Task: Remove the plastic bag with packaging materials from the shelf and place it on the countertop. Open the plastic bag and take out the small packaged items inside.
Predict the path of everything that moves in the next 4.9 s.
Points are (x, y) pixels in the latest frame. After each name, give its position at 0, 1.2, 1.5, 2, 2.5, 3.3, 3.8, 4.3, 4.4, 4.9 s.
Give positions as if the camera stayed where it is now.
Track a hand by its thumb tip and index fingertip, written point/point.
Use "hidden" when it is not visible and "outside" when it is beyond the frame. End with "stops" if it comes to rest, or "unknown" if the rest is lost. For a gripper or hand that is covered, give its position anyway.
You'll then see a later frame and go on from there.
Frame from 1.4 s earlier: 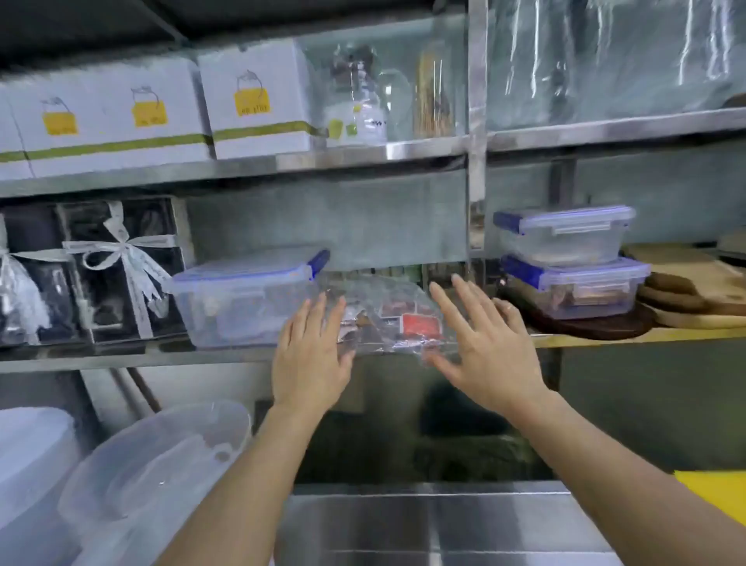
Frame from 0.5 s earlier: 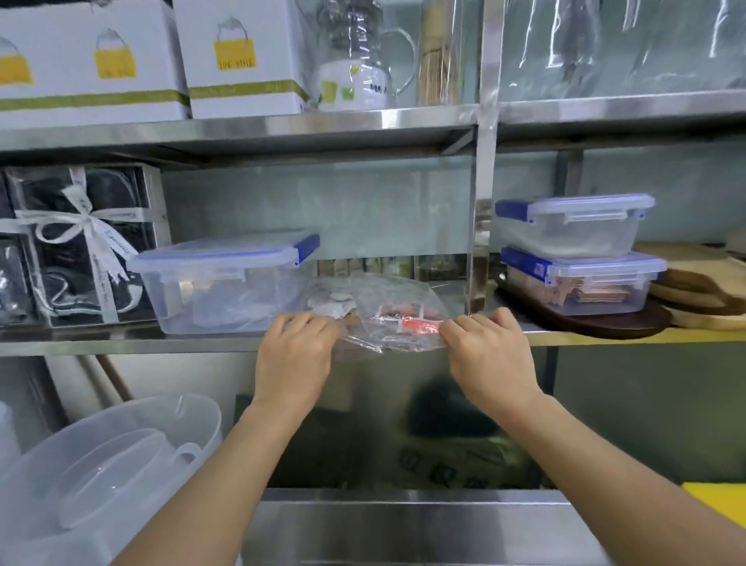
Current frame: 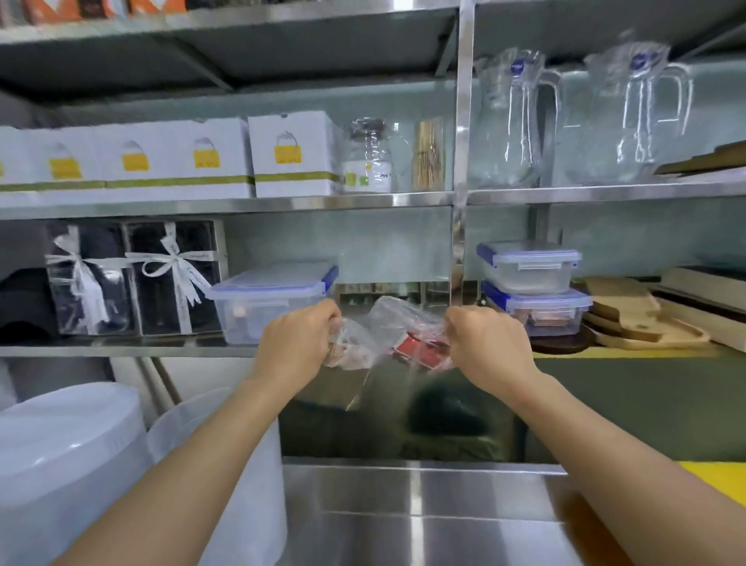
clear plastic bag for brown and white sachets: (346, 356) hidden outside outside outside outside outside outside outside outside
clear plastic bag for red sachets: (410, 335) hidden outside outside outside outside stops
bunch of brown and white sachets: (347, 350) hidden outside outside outside outside outside outside outside outside
bunch of red sachets: (421, 350) hidden outside outside outside outside stops
left hand: (335, 315)/(340, 315) outside outside outside outside outside outside outside outside outside
right hand: (448, 326)/(444, 327) outside outside outside outside outside outside outside outside outside

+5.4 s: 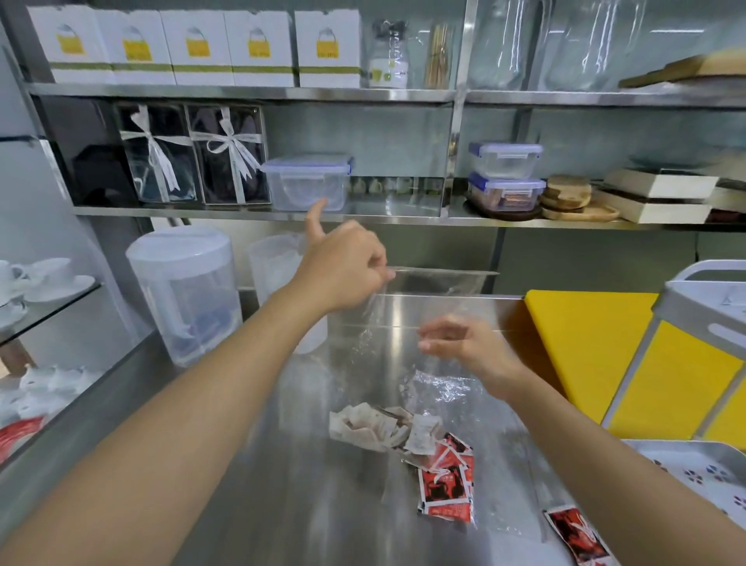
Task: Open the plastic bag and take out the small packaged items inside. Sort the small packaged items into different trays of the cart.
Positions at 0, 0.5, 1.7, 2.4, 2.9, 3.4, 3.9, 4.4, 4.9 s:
clear plastic bag for brown and white sachets: (390, 356) (411, 317) (460, 318) (457, 326) (457, 316) (519, 345) (630, 270) outside outside
bunch of brown and white sachets: (382, 428) (460, 411) (510, 363) (494, 369) (500, 367) (563, 386) (666, 326) outside outside
left hand: (396, 264)/(375, 276) (379, 227)/(371, 164) (507, 236)/(492, 246) (414, 261)/(411, 266) (422, 243)/(434, 239) (594, 295)/(581, 273) (718, 171)/(680, 191) outside outside
right hand: (417, 349)/(417, 335) (450, 334)/(446, 341) (567, 348)/(562, 351) (542, 278)/(540, 285) (537, 266)/(534, 274) (565, 264)/(562, 267) (694, 225)/(709, 207) outside outside

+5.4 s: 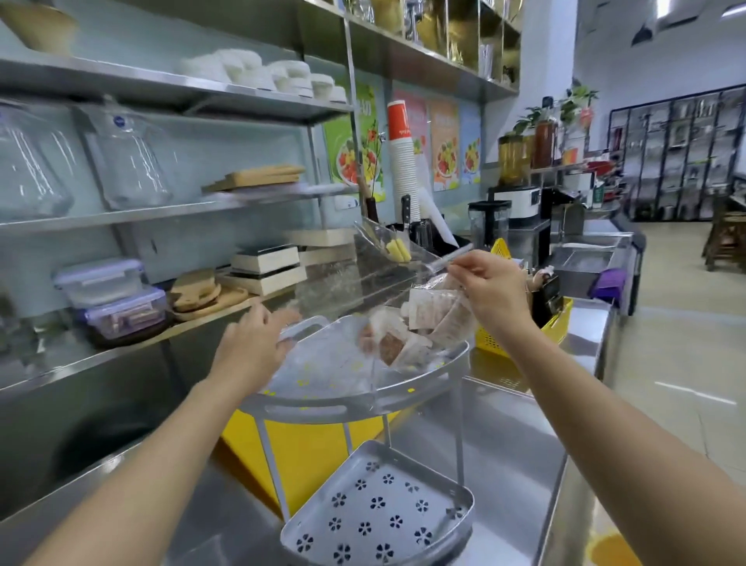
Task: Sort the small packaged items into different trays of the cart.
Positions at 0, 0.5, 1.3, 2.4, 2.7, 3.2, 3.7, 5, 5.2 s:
clear plastic bag for brown and white sachets: (367, 303) (380, 313) (410, 308) (361, 280) (351, 274) (329, 295) (335, 292) (328, 237) (322, 212)
bunch of brown and white sachets: (416, 327) (402, 327) (426, 318) (376, 286) (343, 305) (357, 314) (354, 325) (350, 340) (350, 337)
left hand: (292, 336)/(295, 314) (365, 247)/(374, 216) (419, 244)/(409, 246) (326, 206)/(327, 215) (325, 206)/(325, 217) (290, 297)/(280, 277) (285, 309)/(285, 302) (288, 285)/(284, 279) (272, 261)/(269, 261)
right hand: (449, 265)/(442, 264) (432, 260)/(426, 259) (479, 280)/(476, 284) (407, 185)/(412, 192) (399, 263)/(400, 264) (400, 250)/(400, 257) (396, 283)/(391, 287) (403, 270)/(402, 268) (401, 231)/(401, 233)

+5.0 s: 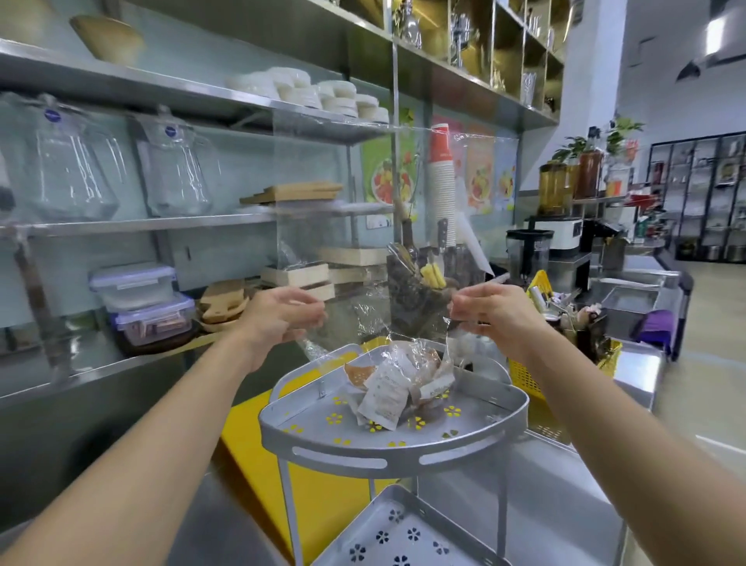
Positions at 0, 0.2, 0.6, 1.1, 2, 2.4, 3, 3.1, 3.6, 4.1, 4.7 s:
clear plastic bag for brown and white sachets: (379, 263) (376, 236) (333, 197) (1, 384) hidden hidden hidden hidden hidden hidden hidden
left hand: (326, 310)/(322, 303) (312, 283)/(309, 283) (260, 221)/(252, 238) outside unknown
right hand: (453, 302)/(451, 301) (456, 261)/(455, 263) (432, 187)/(435, 195) (230, 294)/(230, 310) outside outside outside outside outside outside (78, 564)/outside

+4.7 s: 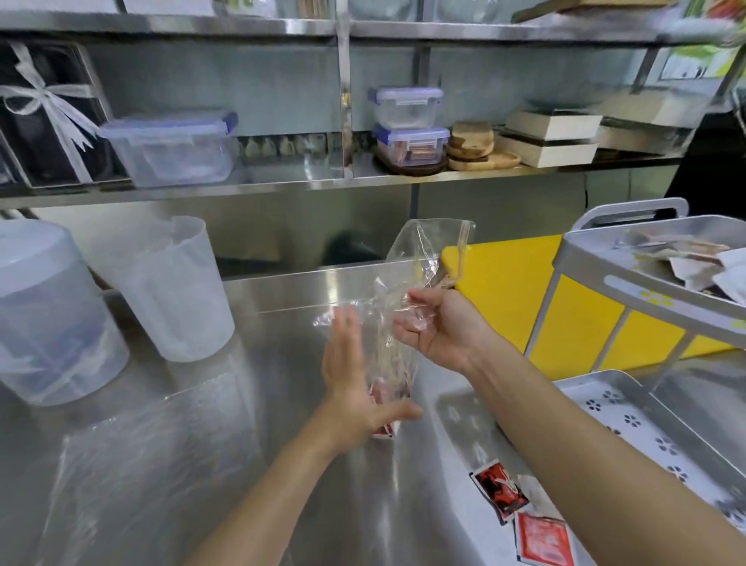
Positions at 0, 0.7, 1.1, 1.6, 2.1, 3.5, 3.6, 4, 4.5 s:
clear plastic bag for red sachets: (402, 327) (390, 247) (356, 260) (353, 318) (420, 344) (627, 400) (628, 409) (615, 400) (621, 447)
bunch of red sachets: (382, 414) (391, 380) (431, 367) (457, 384) (514, 415) (737, 468) (734, 468) outside (705, 450)
left hand: (432, 408)/(353, 305) (341, 245)/(360, 243) (297, 302)/(299, 292) (308, 363)/(310, 360) (356, 293)/(324, 252) (688, 514)/(674, 457) (687, 510)/(675, 473) (704, 424)/outside (663, 399)/(658, 406)
right hand: (403, 295)/(406, 298) (451, 342)/(443, 358) (470, 328)/(467, 328) (490, 316)/(487, 317) (538, 346)/(536, 350) (744, 424)/outside (734, 426)/(735, 426) (709, 444)/(708, 432) (706, 488)/(703, 474)

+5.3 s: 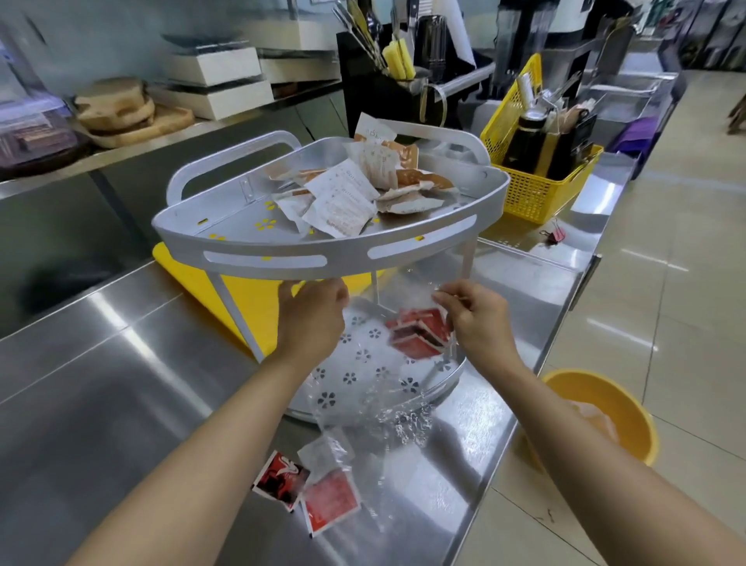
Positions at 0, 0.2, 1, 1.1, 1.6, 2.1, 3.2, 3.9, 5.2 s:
clear plastic bag for red sachets: (385, 373) (391, 384) (368, 360) (363, 362) (356, 392) (361, 403) (329, 401) (328, 352) (352, 328)
bunch of red sachets: (420, 331) (416, 341) (374, 317) (368, 317) (349, 351) (369, 347) (346, 369) (338, 347) (359, 339)
left hand: (332, 295)/(341, 301) (375, 331)/(358, 303) (340, 309)/(320, 330) (333, 314)/(320, 330) (323, 320)/(318, 320) (377, 363)/(351, 345) (284, 369)/(280, 370) (246, 349)/(265, 325) (283, 338)/(289, 323)
right hand: (439, 293)/(435, 298) (424, 309)/(423, 314) (407, 336)/(412, 339) (417, 321)/(413, 320) (390, 385)/(354, 340) (370, 326)/(374, 345) (369, 347)/(381, 339) (408, 319)/(384, 302) (408, 300)/(396, 287)

